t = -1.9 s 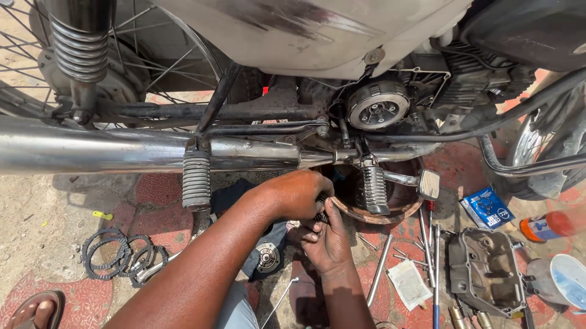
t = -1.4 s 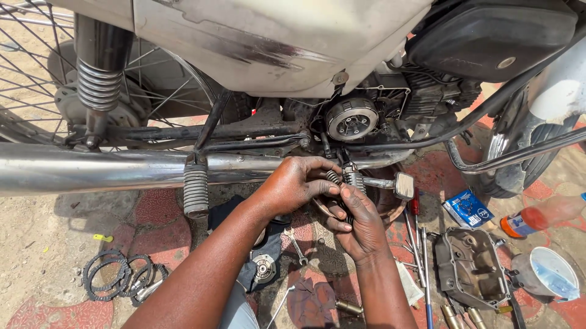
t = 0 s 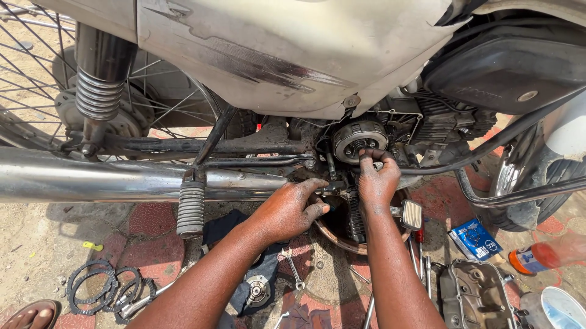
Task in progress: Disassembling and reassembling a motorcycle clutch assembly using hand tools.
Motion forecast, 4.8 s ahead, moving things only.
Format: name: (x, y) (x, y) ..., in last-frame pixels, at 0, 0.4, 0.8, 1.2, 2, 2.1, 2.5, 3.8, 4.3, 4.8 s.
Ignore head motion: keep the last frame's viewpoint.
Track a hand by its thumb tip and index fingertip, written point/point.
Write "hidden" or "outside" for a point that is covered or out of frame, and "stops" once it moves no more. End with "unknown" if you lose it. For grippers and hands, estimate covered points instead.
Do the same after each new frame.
clutch coil springs: (363, 154) (362, 148) (375, 194) (320, 198) (322, 198) (323, 198) (328, 196) (371, 161) (364, 154) (364, 151)
left hand: (327, 209)/(326, 183) (328, 213)/(326, 189) (332, 217)/(325, 194) (298, 186)/(321, 194) (320, 182)/(325, 186) (321, 182)/(326, 187) (327, 177)/(326, 191) (320, 189)/(324, 188) (326, 189)/(329, 188) (327, 178)/(329, 193)
right hand: (363, 152)/(364, 153) (362, 147)/(363, 150) (376, 171)/(376, 177) (319, 199)/(323, 189) (368, 151)/(382, 149) (366, 149)/(382, 148) (366, 159)/(379, 161) (370, 167)/(380, 164) (364, 163)/(375, 160) (362, 159)/(374, 159)

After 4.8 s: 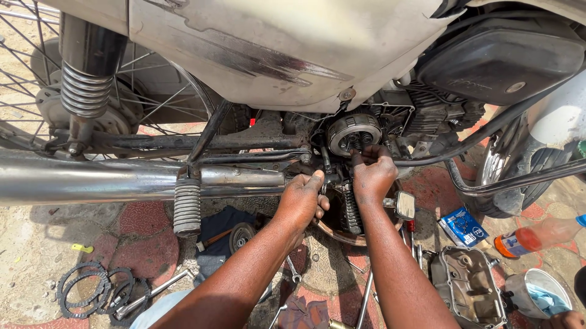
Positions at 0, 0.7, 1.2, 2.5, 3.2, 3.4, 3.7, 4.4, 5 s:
metal clutch lifter plate with bolts: hidden hidden hidden outside outside outside (255, 261) (312, 283) (410, 196)
maroon rag: (303, 313) (303, 313) (303, 313) outside outside outside outside outside hidden
left hand: (319, 172)/(322, 187) (324, 174)/(320, 182) (324, 171)/(316, 179) (292, 196)/(283, 197) (321, 255)/(309, 252) (284, 286)/(275, 285) (238, 266)/(229, 251) (267, 253)/(264, 243) (349, 181)/(344, 174)
right hand: (353, 152)/(365, 152) (327, 197)/(326, 186) (350, 155)/(357, 155) outside/(323, 303) (352, 318)/(352, 307) (333, 293)/(332, 289) (300, 285)/(301, 284) (302, 260)/(301, 257) (374, 179)/(380, 171)

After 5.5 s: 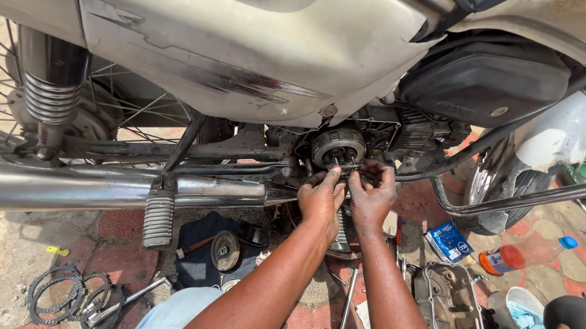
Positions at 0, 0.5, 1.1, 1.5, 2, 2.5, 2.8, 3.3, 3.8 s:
metal clutch lifter plate with bolts: (345, 168) (341, 161) (338, 160) (339, 157) (337, 157) (336, 157) (336, 154) (337, 154) (329, 160)
left hand: (337, 169)/(331, 172) (337, 161)/(329, 167) (334, 158)/(332, 166) (338, 157)/(334, 167) (340, 154)/(336, 167) (340, 154)/(337, 166) (341, 153)/(338, 164) (338, 151)/(333, 162) (323, 170)/(331, 167)
right hand: (355, 171)/(364, 166) (354, 170)/(362, 164) (353, 169)/(359, 165) (352, 166)/(357, 165) (354, 162)/(358, 166) (353, 162)/(358, 166) (353, 161)/(357, 169) (357, 158)/(361, 169) (334, 176)/(339, 175)

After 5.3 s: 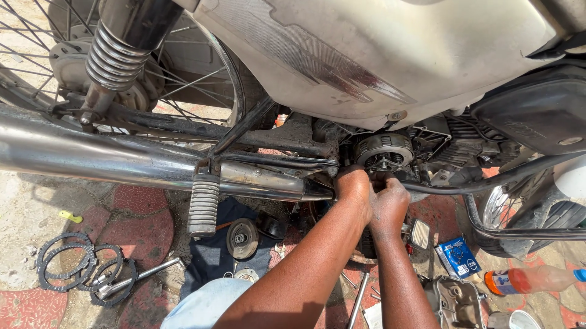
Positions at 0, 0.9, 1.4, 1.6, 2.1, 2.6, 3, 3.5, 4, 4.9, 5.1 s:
left hand: (360, 170)/(366, 170) (358, 168)/(365, 169) (358, 169)/(364, 169) (358, 168)/(364, 169) (359, 168)/(366, 168) (362, 161)/(367, 166) (374, 158)/(367, 162) (371, 160)/(362, 166) (369, 160)/(367, 167) (365, 166)/(375, 168) (365, 168)/(375, 170)
right hand: (370, 175)/(374, 180) (370, 177)/(377, 180) (369, 177)/(375, 177) (371, 173)/(375, 180) (371, 172)/(377, 180) (375, 177)/(384, 178) (378, 172)/(385, 172) (378, 169)/(384, 169) (385, 166)/(389, 168) (391, 164)/(394, 179) (394, 161)/(387, 178)

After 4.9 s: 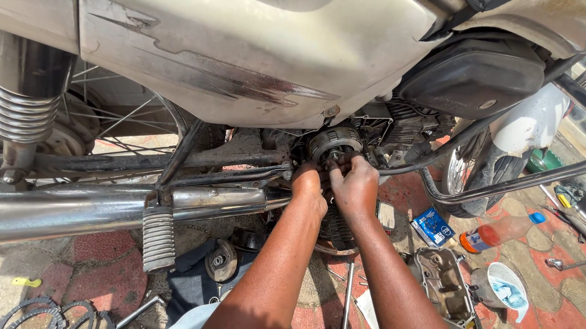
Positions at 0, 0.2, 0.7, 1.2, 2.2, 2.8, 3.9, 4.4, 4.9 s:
right hand: (331, 156)/(339, 169) (334, 153)/(333, 170) (334, 157)/(342, 168) (343, 158)/(347, 175) (343, 176)/(347, 172) (338, 174)/(342, 173) (344, 165)/(340, 182) stops

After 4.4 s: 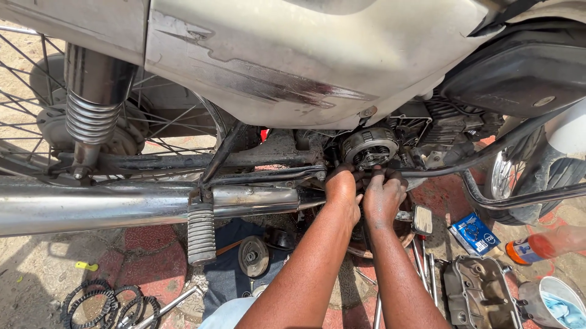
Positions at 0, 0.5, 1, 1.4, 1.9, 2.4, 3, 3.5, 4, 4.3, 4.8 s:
left hand: (349, 165)/(359, 165) (352, 153)/(369, 162) (362, 151)/(373, 162) (361, 150)/(372, 161) (362, 150)/(373, 159) (361, 154)/(374, 163) (359, 151)/(374, 159) (363, 153)/(373, 157) stops

